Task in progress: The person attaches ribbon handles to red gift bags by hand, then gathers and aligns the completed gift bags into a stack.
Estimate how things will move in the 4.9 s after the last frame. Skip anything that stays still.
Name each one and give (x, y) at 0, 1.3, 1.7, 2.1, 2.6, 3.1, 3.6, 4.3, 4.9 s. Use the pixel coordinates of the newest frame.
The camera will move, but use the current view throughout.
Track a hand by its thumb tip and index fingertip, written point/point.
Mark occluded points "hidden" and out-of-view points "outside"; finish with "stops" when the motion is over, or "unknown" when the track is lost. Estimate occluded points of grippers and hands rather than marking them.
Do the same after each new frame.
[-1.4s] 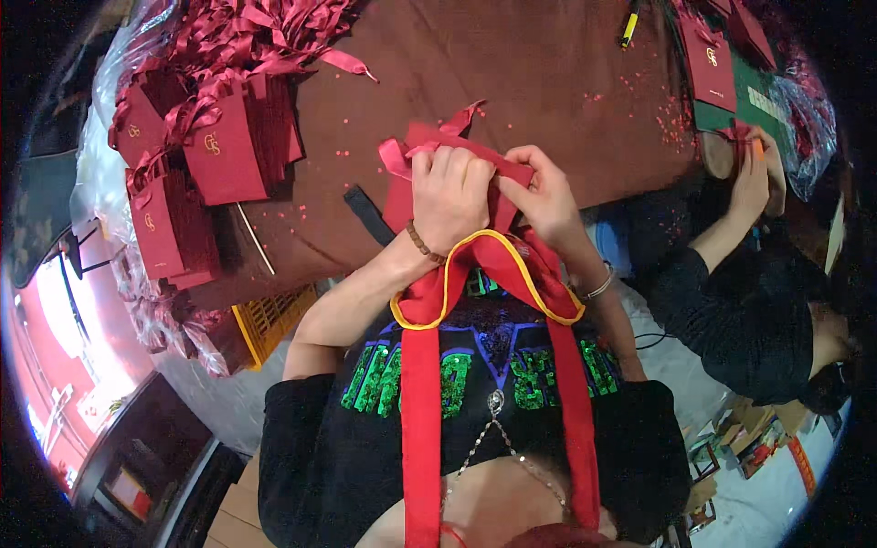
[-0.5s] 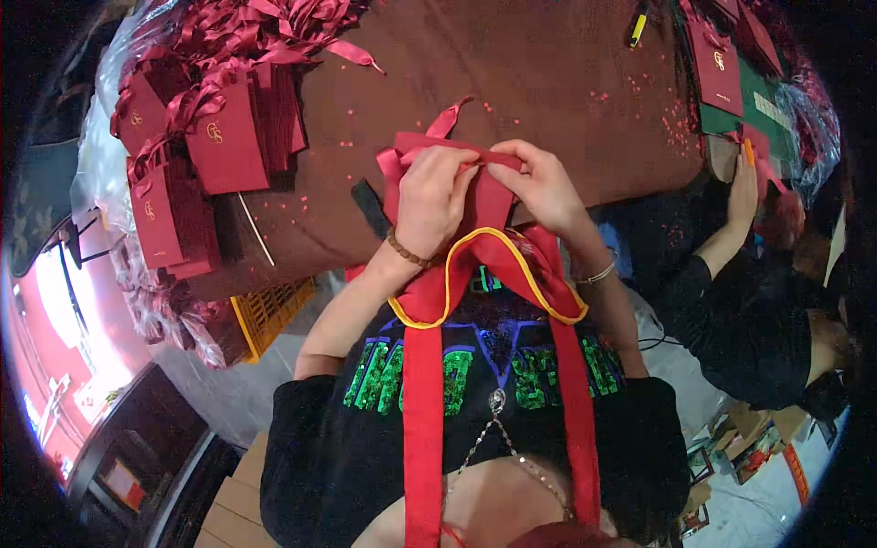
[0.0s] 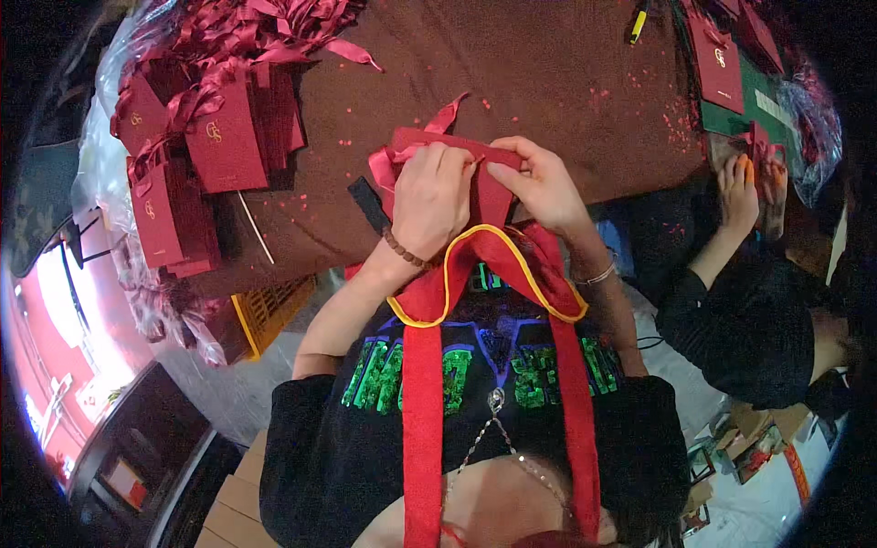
red paper gift bag with gold logo: (469, 189) (469, 194) (474, 195) (464, 213) (442, 221) (464, 213) (471, 204) (480, 173) (452, 205)
red satin ribbon handle: (392, 162) (373, 153) (495, 178) (381, 181) (449, 207) (468, 205) (486, 178) (486, 178) (467, 217)
left hand: (472, 168)/(465, 163) (474, 166)/(470, 158) (481, 193)/(480, 171) (489, 180)/(486, 154) (474, 166)/(465, 162) (494, 149)/(485, 151) (464, 170)/(465, 132) (463, 206)/(465, 174) (457, 119)/(455, 90)
right hand: (492, 169)/(487, 151) (498, 173)/(493, 151) (506, 173)/(502, 156) (506, 183)/(502, 166) (497, 192)/(487, 176) (510, 189)/(505, 166) (512, 180)/(509, 162) (523, 166)/(525, 147) (512, 190)/(508, 171)

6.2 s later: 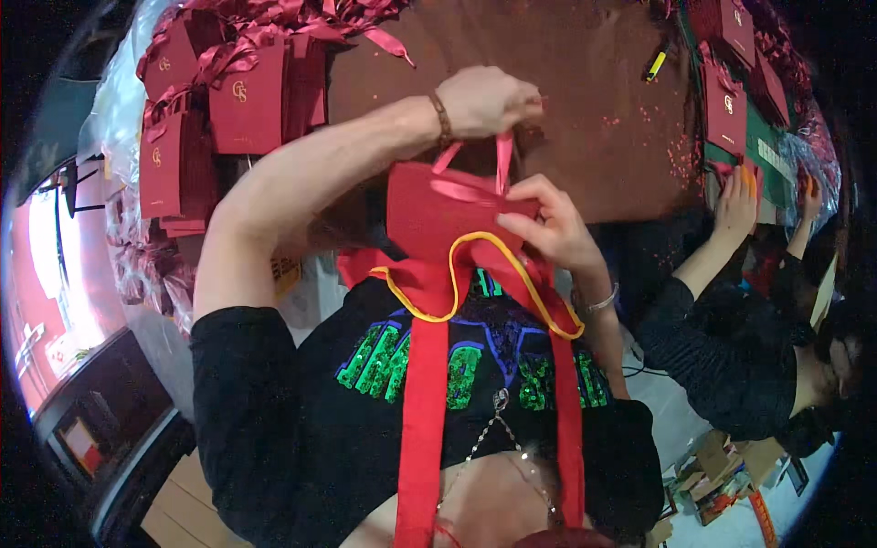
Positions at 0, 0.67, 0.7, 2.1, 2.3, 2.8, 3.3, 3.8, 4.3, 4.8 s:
red paper gift bag with gold logo: (452, 216) (529, 176) (517, 173) (492, 163) (499, 153) (481, 170) (477, 183) (482, 191) stops
red satin ribbon handle: (466, 189) (540, 70) (535, 64) (552, 65) (552, 65) (552, 65) (509, 88) (512, 101) (515, 103) (511, 110)
red satin ribbon handle: hidden hidden hidden (404, 106) (407, 103) (333, 116) (330, 118) (338, 122) stops
left hand: (536, 123)/(529, 115) (478, 122)/(497, 116) (469, 115)/(476, 100) (364, 70)/(362, 58) (370, 46)/(382, 38) (451, 119)/(449, 109) (452, 141)/(450, 132) (471, 143)/(464, 138) (474, 144)/(463, 141) (471, 148)/(460, 145)
right hand: (501, 227)/(504, 205) (568, 139)/(574, 113) (592, 141)/(597, 121) (508, 135)/(506, 115) (523, 115)/(519, 103) (489, 143)/(500, 108) (495, 145)/(492, 139) (495, 153)/(490, 138) (496, 157)/(488, 143) (496, 162)/(491, 147)

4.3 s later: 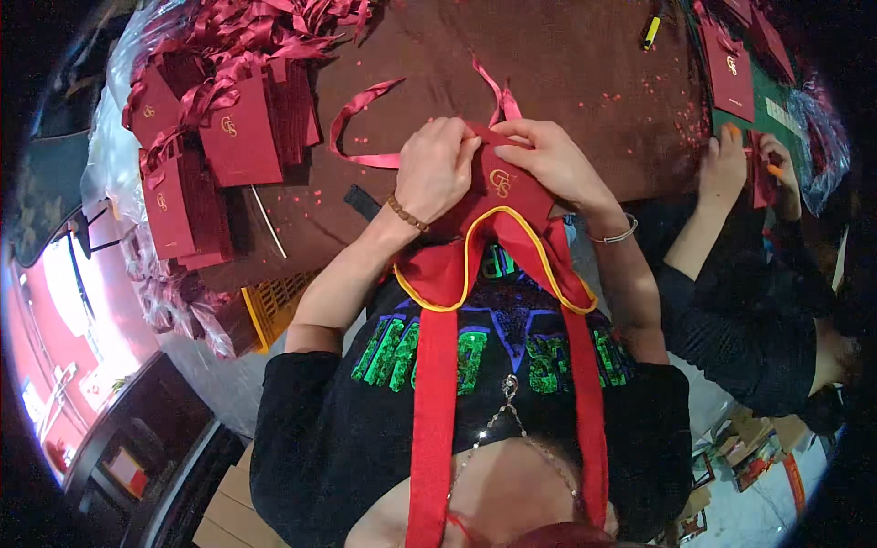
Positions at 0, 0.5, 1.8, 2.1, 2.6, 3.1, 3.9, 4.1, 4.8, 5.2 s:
red paper gift bag with gold logo: (491, 186) (490, 190) (482, 204) (487, 199) (486, 205) (482, 205) (461, 213) (461, 214) (461, 212) (465, 204)
red satin ribbon handle: (508, 103) (506, 110) (492, 128) (496, 125) (501, 128) (501, 129) (483, 138) (486, 138) (469, 140) (488, 129)
red satin ribbon handle: (336, 134) (336, 137) (336, 139) (338, 143) (339, 143) (341, 140) (382, 183) (381, 183) (381, 183) (421, 158)
left hand: (476, 141)/(464, 139) (474, 145)/(462, 143) (464, 147)/(457, 144) (470, 157)/(462, 154) (464, 164)/(461, 159) (465, 165)/(462, 157) (456, 166)/(451, 164) (462, 162)/(455, 159) (448, 167)/(450, 161) (447, 103)/(444, 93)
right hand: (500, 150)/(491, 136) (501, 155)/(495, 139) (490, 169)/(485, 149) (497, 163)/(490, 148) (491, 166)/(489, 144) (490, 167)/(488, 147) (466, 184)/(474, 168) (467, 184)/(468, 168) (466, 183)/(467, 169) (469, 178)/(469, 161)

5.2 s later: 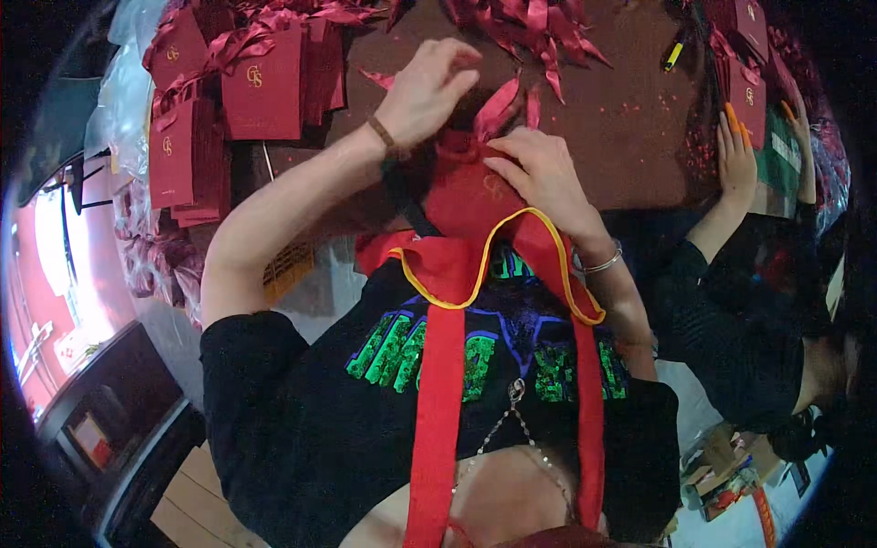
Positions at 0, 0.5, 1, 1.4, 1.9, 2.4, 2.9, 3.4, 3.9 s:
red paper gift bag with gold logo: (482, 192) (498, 196) (505, 194) (511, 181) (507, 178) (507, 182) (498, 181) (496, 183) (512, 184)
red satin ribbon handle: (532, 110) (548, 124) (557, 124) (558, 110) (555, 108) (542, 109) (545, 110) stops
red satin ribbon handle: (445, 140) (452, 137) (440, 124) (436, 114) (445, 113) (436, 135) (430, 135) (428, 132) (439, 136)
left hand: (480, 90)/(478, 80) (445, 106)/(445, 99) (403, 64)/(379, 58) (386, 59)/(385, 39) (426, 79)/(438, 27) (507, 194)/(517, 174) (484, 165)/(498, 152) (479, 151)/(491, 129) (523, 157)/(529, 148)
right hand: (491, 166)/(492, 150) (555, 186)/(564, 166) (558, 188)/(560, 176) (562, 160)/(559, 147) (553, 165)/(553, 154) (541, 165)/(540, 151) stops

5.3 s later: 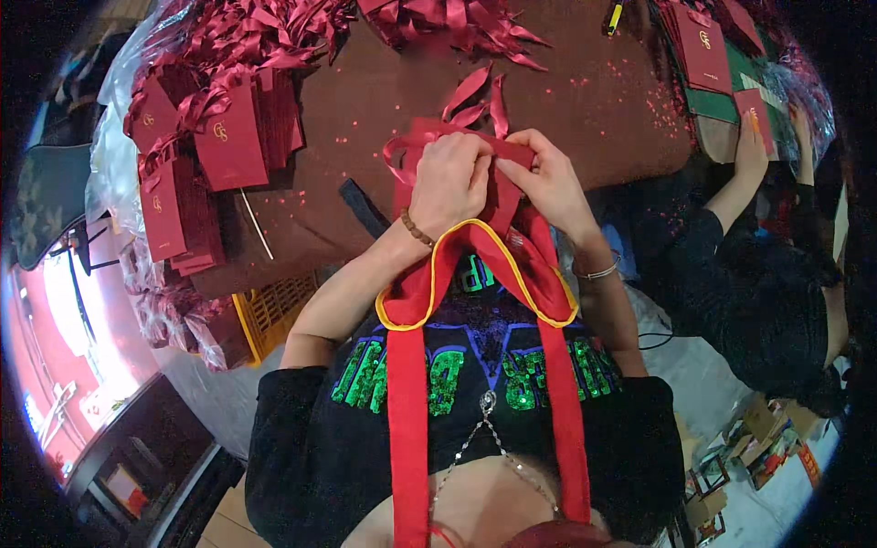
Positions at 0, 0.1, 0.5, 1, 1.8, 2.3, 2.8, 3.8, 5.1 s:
red paper gift bag with gold logo: (473, 185) (472, 186) (473, 182) (472, 197) (453, 208) (452, 200) (450, 199) (436, 188) (235, 149)
red satin ribbon handle: (497, 107) (498, 108) (503, 109) (497, 117) (488, 128) (483, 122) (479, 123) (477, 115) hidden
red satin ribbon handle: (392, 151) (391, 152) (397, 149) (389, 163) (441, 200) (446, 198) (439, 198) (437, 129) hidden
left hand: (485, 160)/(483, 153) (486, 159)/(486, 152) (489, 158)/(492, 151) (488, 157)/(483, 142) (463, 102)/(460, 114) (449, 108)/(440, 100) (478, 117)/(461, 125) (432, 151)/(433, 126) (241, 98)/(206, 89)
right hand: (501, 161)/(503, 145) (501, 165)/(504, 147) (505, 169)/(509, 148) (506, 173)/(506, 156) (490, 178)/(489, 160) (491, 176)/(488, 160) (479, 178)/(479, 152) (473, 165)/(469, 150) (486, 124)/(479, 114)

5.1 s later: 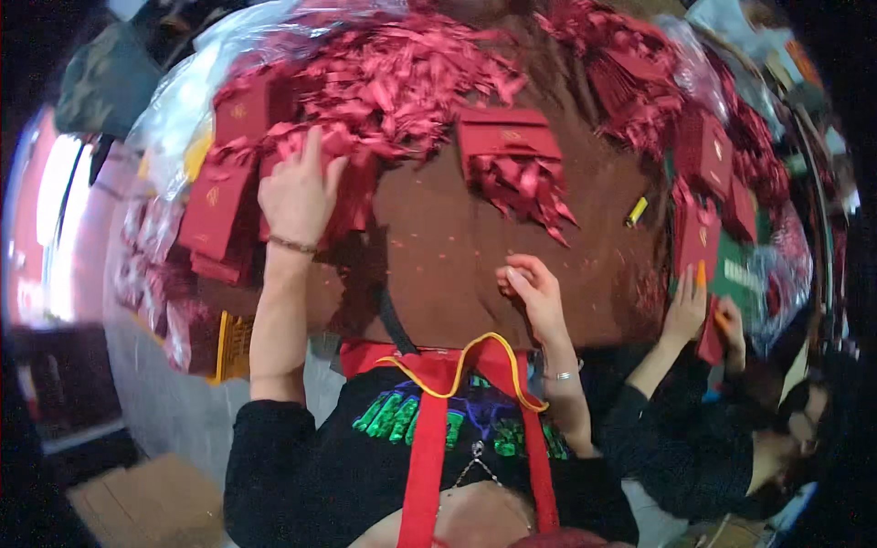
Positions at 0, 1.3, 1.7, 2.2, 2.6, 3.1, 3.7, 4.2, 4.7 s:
stack of red gift bags with ribbons: (510, 151) (506, 151) (519, 141) (541, 143) (524, 206) (484, 218) (219, 197) (301, 184) (324, 180)
left hand: (346, 159)/(322, 131) (484, 129)/(494, 101) (499, 110)/(499, 99) (519, 170)/(547, 157) (491, 200)/(479, 168) (459, 233)/(447, 200) (192, 231)/(201, 201) (267, 179)/(273, 157) (303, 182)/(295, 143)
right hand: (512, 270)/(509, 259) (482, 157)/(520, 185) (517, 183)/(525, 168) (576, 197)/(560, 186) (546, 221)/(548, 204) (501, 243)/(515, 209) (320, 249)/(305, 239) (357, 138)/(348, 129) (419, 119)/(421, 109)

